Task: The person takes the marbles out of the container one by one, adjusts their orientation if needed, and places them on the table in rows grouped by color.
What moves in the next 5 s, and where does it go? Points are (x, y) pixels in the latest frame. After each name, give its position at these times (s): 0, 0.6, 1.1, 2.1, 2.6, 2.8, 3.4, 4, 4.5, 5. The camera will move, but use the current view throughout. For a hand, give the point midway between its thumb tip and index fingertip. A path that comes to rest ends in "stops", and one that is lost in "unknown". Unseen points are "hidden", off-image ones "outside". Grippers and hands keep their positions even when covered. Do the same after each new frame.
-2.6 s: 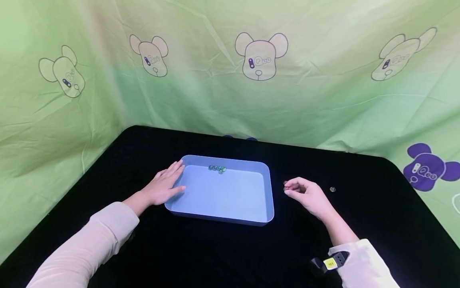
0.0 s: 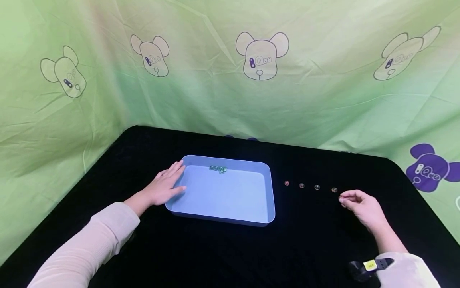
red glass marble: (341, 199) (349, 197) (351, 194) stops
right hand: (352, 198) (359, 196) (362, 193) (361, 192) (365, 193) (366, 194) (362, 200) (349, 197) (338, 197) (330, 198)

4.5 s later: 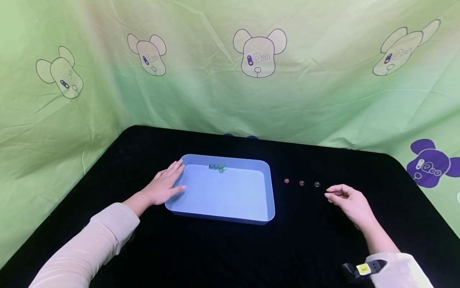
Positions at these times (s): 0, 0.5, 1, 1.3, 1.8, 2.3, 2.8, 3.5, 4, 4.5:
right hand: (338, 194) (331, 195) (325, 195) (319, 194) (308, 188) (296, 182) (282, 175) (271, 168) (263, 165) (254, 162)

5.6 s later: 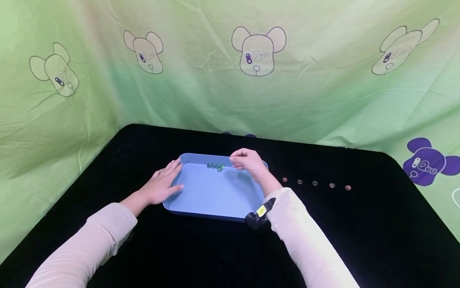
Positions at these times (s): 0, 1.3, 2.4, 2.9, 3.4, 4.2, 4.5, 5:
right hand: (242, 158) (238, 160) (232, 169) stops

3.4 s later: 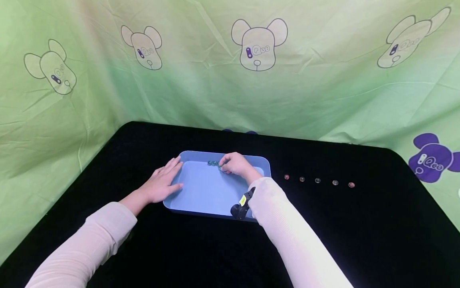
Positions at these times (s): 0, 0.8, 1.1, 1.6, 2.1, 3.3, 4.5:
green glass marble: (220, 167) (220, 168) (221, 169) (221, 168) (224, 168) (231, 176) (249, 182)
right hand: (233, 168) (233, 171) (234, 172) (234, 170) (237, 168) (242, 177) (260, 183)

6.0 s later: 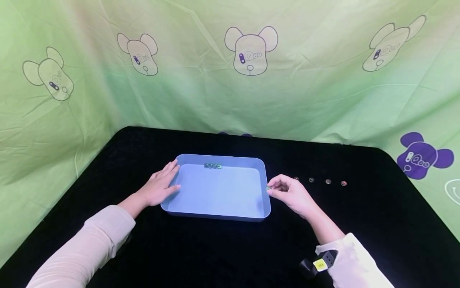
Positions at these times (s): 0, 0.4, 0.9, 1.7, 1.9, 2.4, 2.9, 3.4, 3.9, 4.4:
green glass marble: (269, 188) (275, 188) (278, 192) (284, 192) stops
right hand: (280, 189) (287, 190) (289, 193) (295, 192) (296, 191) (295, 191) (295, 191) (295, 192) (298, 192) (301, 194)

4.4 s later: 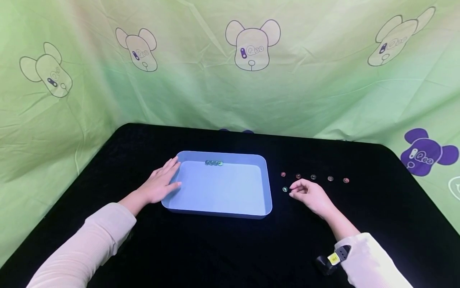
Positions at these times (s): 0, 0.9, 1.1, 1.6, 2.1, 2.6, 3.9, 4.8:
right hand: (303, 191) (299, 195) (296, 196) (290, 194) (283, 191) (271, 187) (255, 176) (244, 169)

